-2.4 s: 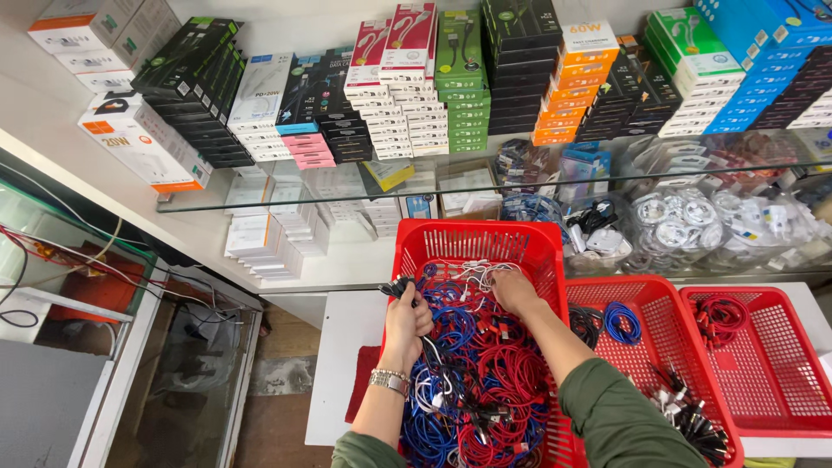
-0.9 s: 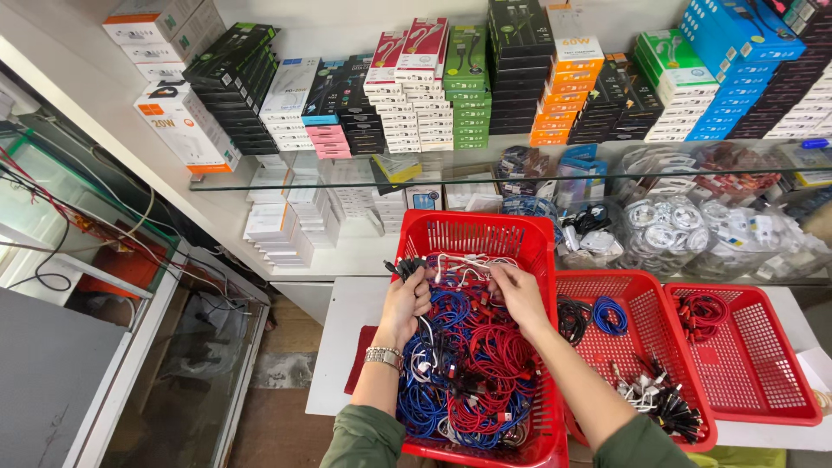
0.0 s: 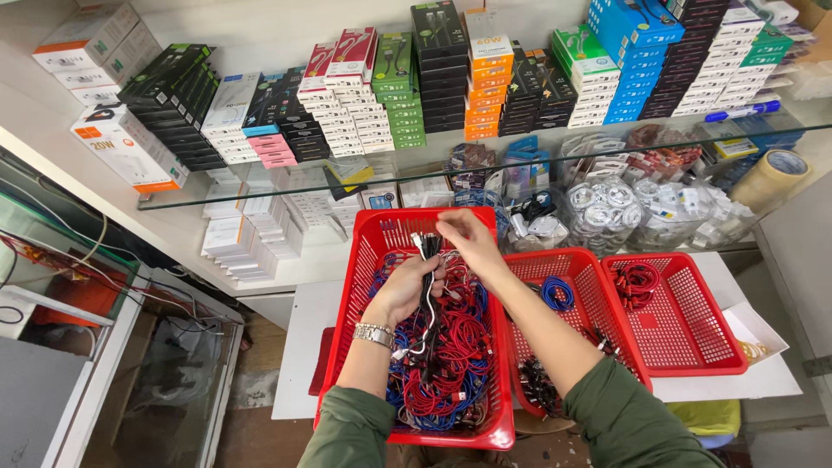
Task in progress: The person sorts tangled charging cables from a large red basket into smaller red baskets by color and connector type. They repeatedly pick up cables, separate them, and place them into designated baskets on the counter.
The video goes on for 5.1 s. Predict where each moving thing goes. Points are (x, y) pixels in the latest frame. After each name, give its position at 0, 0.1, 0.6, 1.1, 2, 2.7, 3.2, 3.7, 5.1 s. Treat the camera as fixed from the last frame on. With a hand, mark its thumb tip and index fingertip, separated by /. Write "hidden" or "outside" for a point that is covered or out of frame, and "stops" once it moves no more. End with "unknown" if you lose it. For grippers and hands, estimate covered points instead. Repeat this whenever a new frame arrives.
bundle of black cables: (428, 289) (426, 289) (395, 293) (389, 290) (378, 275) (376, 268) (357, 282) (424, 284) (538, 307)
short white cable: (430, 309) (429, 307) (400, 300) (382, 266) (397, 246) (411, 221) (436, 211) hidden hidden
left hand: (438, 257)/(441, 267) (434, 260)/(437, 268) (387, 262)/(400, 266) (368, 260)/(380, 261) (370, 255)/(374, 253) (367, 248)/(370, 248) (349, 265)/(353, 265) (425, 269)/(426, 280) (512, 342)/(504, 340)
right hand: (441, 224)/(441, 221) (437, 232)/(441, 230) (395, 252)/(399, 239) (393, 213)/(386, 208) (407, 235)/(402, 224) (418, 204)/(410, 209) (455, 195)/(451, 203) (409, 265)/(398, 267) (627, 221)/(620, 234)

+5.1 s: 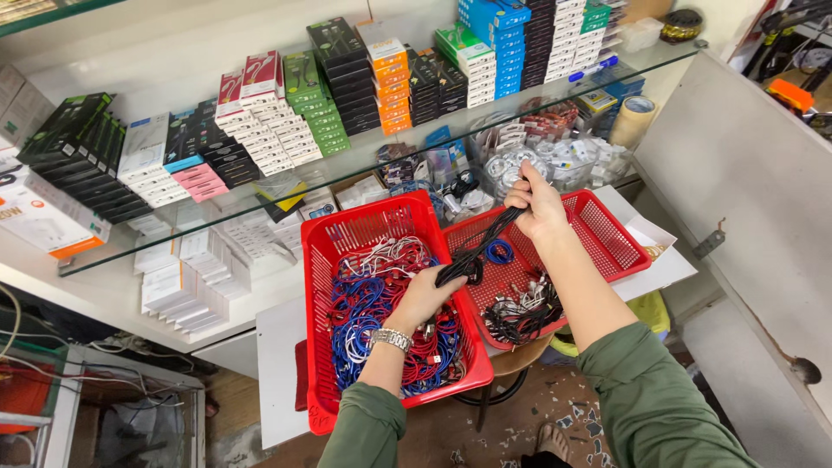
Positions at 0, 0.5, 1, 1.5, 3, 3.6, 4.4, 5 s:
bundle of black cables: (478, 250) (569, 203) (592, 207) (587, 208) (620, 217) (601, 224) (601, 221) (586, 209)
left hand: (465, 283)/(458, 286) (575, 199)/(509, 144) (593, 185)/(598, 195) (599, 187)/(593, 192) (633, 206)/(633, 216) (608, 200)/(609, 211) (602, 196)/(613, 203) (571, 173)/(585, 176)
right hand: (526, 161)/(525, 173) (551, 136)/(559, 148) (603, 134)/(588, 133) (596, 174)/(596, 169) (625, 173)/(621, 186) (632, 176)/(622, 181) (629, 208)/(631, 206) (603, 184)/(597, 184)

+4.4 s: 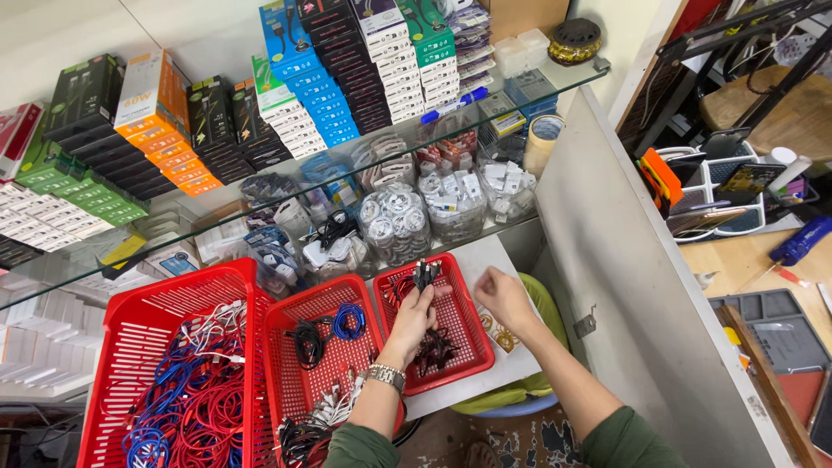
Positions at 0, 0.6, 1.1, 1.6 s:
bundle of black cables: (426, 319) (395, 313) (393, 328) (410, 291)
left hand: (431, 287)/(447, 293) (380, 270)/(399, 271) (368, 283)/(378, 287) (414, 305)/(409, 306)
right hand: (476, 292)/(481, 288) (419, 282)/(418, 278) (425, 261)/(417, 266) (399, 308)/(396, 286)

